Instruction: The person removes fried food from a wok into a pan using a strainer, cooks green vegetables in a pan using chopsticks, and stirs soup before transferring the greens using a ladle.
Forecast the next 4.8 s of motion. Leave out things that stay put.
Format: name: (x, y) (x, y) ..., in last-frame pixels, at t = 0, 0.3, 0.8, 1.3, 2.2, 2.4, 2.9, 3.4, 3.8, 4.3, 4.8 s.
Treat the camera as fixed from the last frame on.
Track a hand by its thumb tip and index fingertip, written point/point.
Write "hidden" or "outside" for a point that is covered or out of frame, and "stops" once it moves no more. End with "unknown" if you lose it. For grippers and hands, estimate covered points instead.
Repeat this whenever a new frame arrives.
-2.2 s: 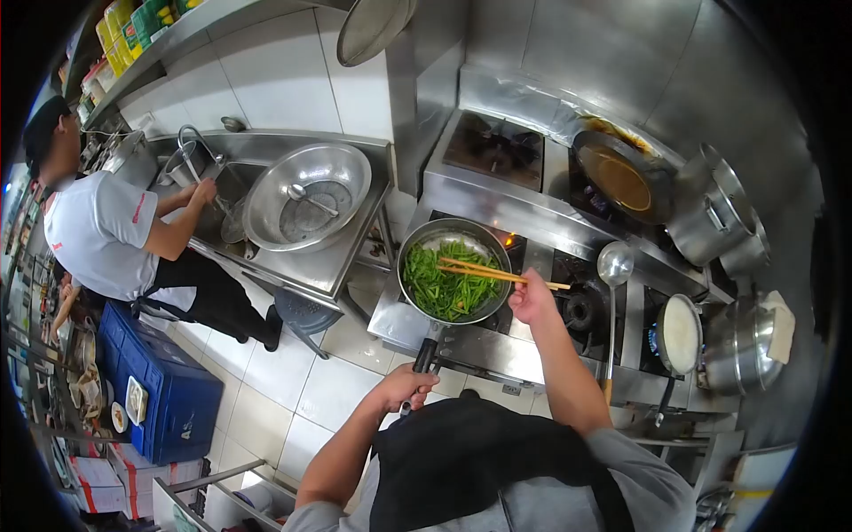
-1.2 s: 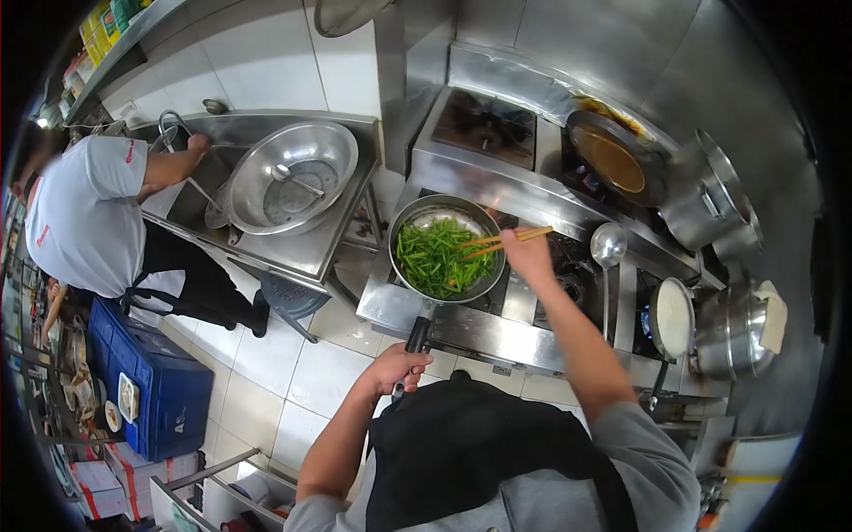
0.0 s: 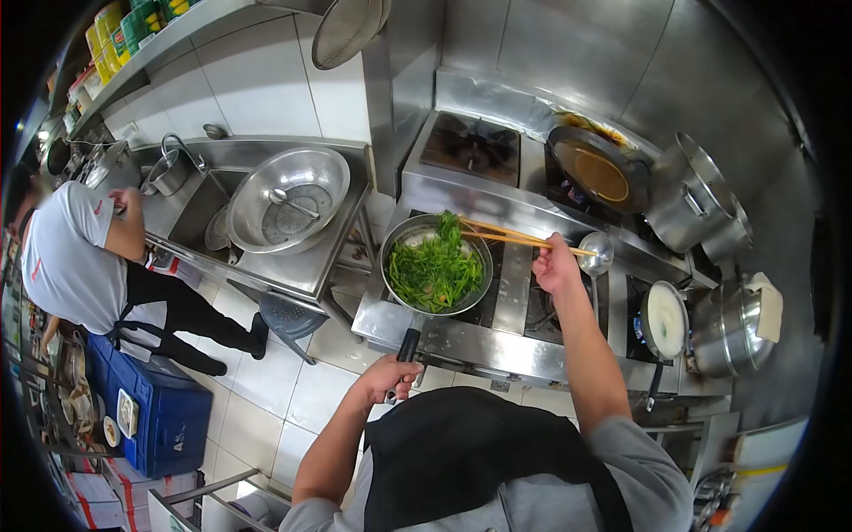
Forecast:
metal frying pan with black handle: (437, 265) (437, 266) (431, 265) (435, 265) (432, 266) (431, 268) (453, 239) (455, 275) (459, 274) (449, 270) (446, 279)
pair of long wooden chopsticks: (524, 239) (533, 244) (460, 258) (493, 260) (459, 263) (468, 298) (483, 288) (509, 292) (514, 297) (469, 300) (507, 343)
stir-fried green vegetables: (435, 267) (434, 272) (426, 275) (434, 275) (424, 274) (430, 276) (456, 237) (465, 259) (458, 265) (447, 277) (444, 289)
left hand: (421, 366)/(411, 371) (422, 366)/(411, 371) (424, 365)/(412, 371) (423, 367)/(410, 371) (423, 370)/(409, 374) (416, 369)/(398, 376) (426, 347)/(412, 354) (423, 376)/(406, 382) (429, 382)/(412, 387) (431, 376)/(421, 378) (422, 375)/(411, 378)
right hand: (547, 236)/(547, 243) (552, 237)/(552, 244) (464, 245)/(466, 259) (509, 253)/(512, 260) (453, 259)/(460, 266) (463, 287)/(476, 296) (501, 285)/(509, 296) (535, 282)/(542, 292) (538, 290)/(544, 301) (473, 299)/(481, 308) (506, 343)/(516, 351)

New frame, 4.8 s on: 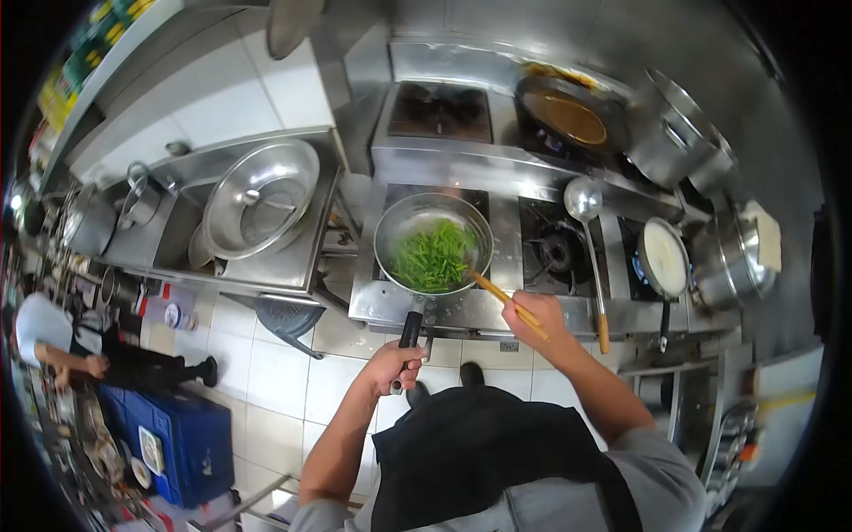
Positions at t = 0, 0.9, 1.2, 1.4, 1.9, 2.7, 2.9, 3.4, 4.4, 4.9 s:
metal frying pan with black handle: (433, 246) (422, 264) (451, 254) (466, 220) (476, 263) (346, 489) outside outside (347, 526) (402, 528)
pair of long wooden chopsticks: (507, 302) (256, 208) stops
long steel ladle with wooden grip: (592, 258) (592, 258) (595, 257) (589, 255) (601, 252) (388, 426) (387, 474) (348, 490) (400, 479) (427, 489)
stir-fried green vegetables: (433, 257) (421, 274) (459, 214) (475, 219) (482, 240) (375, 486) outside outside (368, 528) (412, 528)
left hand: (426, 350)/(416, 355) (414, 361)/(396, 371) (439, 365)/(424, 371) (451, 323)/(439, 334) (499, 389)/(490, 399) outside outside outside (405, 510)/(410, 520) (427, 509)/(433, 519)
right hand: (506, 302)/(518, 309) (530, 290)/(535, 278) (591, 311)/(603, 305) (588, 310)/(595, 306) (599, 322)/(600, 314) (499, 417)/(493, 411) (485, 453)/(475, 452) (431, 471)/(417, 471) (465, 451)/(453, 445) (472, 466)/(463, 457)

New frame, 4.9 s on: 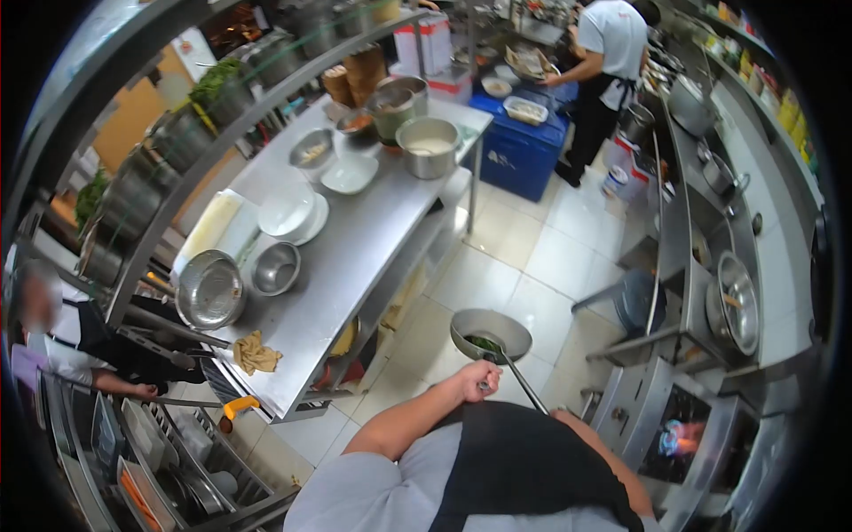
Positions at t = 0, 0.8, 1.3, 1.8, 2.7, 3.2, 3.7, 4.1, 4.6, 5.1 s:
metal frying pan with black handle: (490, 336) (490, 332) (491, 330) (491, 332) (509, 320) (516, 311) (497, 292) (457, 288) (436, 303) (424, 300)
long steel ladle with wooden grip: (519, 378) (517, 373) (516, 372) (518, 373) (528, 375) (538, 372) (530, 349) (480, 286) (357, 189) (358, 188)
stir-fried green vegetables: (485, 346) (478, 344) (479, 340) (479, 341) (493, 342) (501, 330) (475, 283) (424, 221) (351, 157) (346, 176)
left hand: (502, 369)/(490, 370) (493, 367)/(485, 368) (495, 363)/(487, 363) (496, 366)/(488, 366) (501, 379)/(494, 380) (494, 385)/(486, 383) (449, 384)/(441, 376) (426, 382)/(417, 381) (412, 391)/(407, 394) (404, 391)/(399, 392)
right hand: (545, 428)/(551, 422) (533, 427)/(538, 426) (531, 424)/(539, 422) (530, 427)/(540, 424) (545, 429)/(545, 431) (543, 432)/(546, 428) (548, 410)/(549, 402) (522, 357)/(519, 348) (379, 221)/(382, 221) (412, 230)/(415, 218)

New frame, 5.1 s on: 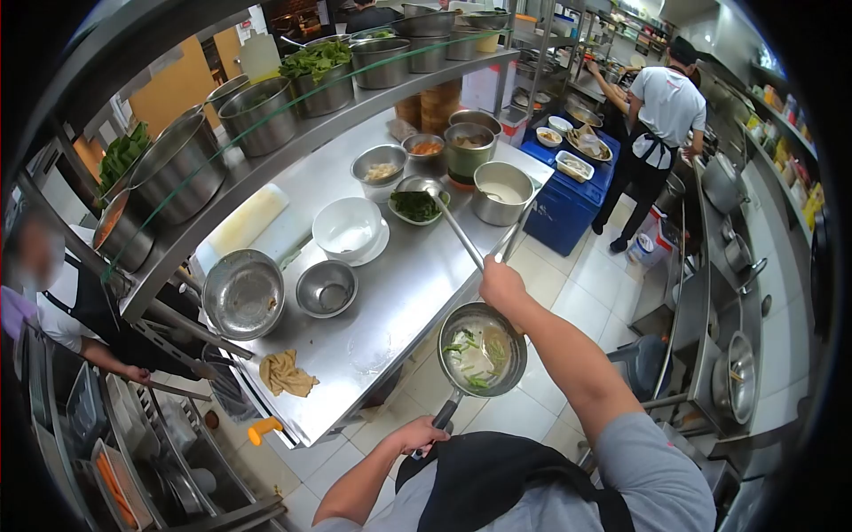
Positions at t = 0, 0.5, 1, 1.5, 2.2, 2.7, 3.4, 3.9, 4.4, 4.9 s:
metal frying pan with black handle: (482, 350) (477, 355) (473, 353) (474, 353) (508, 342) (524, 350) (527, 351) (529, 352) (536, 348) (543, 352)
long steel ladle with wooden grip: (458, 233) (463, 225) (470, 229) (450, 250) (559, 369) (544, 409) (549, 415) (581, 381) (566, 414) (539, 420)
left hand: (449, 436)/(442, 436) (447, 440)/(439, 439) (445, 439)/(438, 438) (445, 437)/(437, 438) (469, 427)/(462, 422) (484, 432)/(477, 426) (474, 440)/(465, 435) (478, 441)/(471, 436) (501, 436)/(494, 430) (511, 432)/(504, 428)
right hand: (489, 281)/(492, 269) (500, 269)/(498, 257) (489, 280)/(491, 272) (464, 301)/(466, 296) (580, 426)/(583, 421) (572, 457)/(574, 448) (582, 469)/(580, 460) (600, 438)/(603, 429) (568, 467)/(571, 463) (542, 485)/(542, 479)

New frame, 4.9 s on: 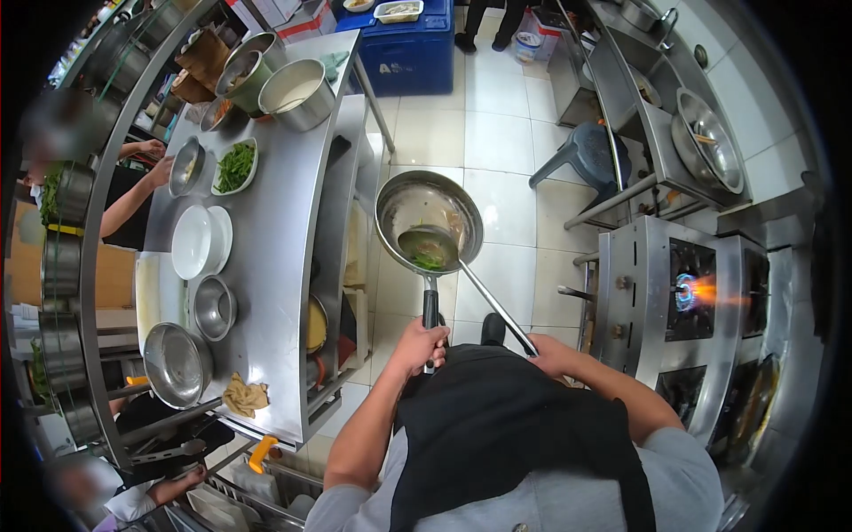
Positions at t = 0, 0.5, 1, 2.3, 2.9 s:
metal frying pan with black handle: (429, 223) (421, 207) (420, 208) (383, 258) (368, 251)
long steel ladle with wooden grip: (483, 291) (475, 284) (480, 283) (248, 187) (277, 185)
left hand: (448, 330)/(438, 329) (446, 318)/(439, 322) (446, 319)/(437, 320) (400, 356)/(394, 359) (387, 358)/(381, 362)
right hand: (526, 361)/(524, 353) (523, 354)/(526, 344) (530, 352)/(532, 340) (291, 222)/(297, 219) (340, 244)/(341, 238)

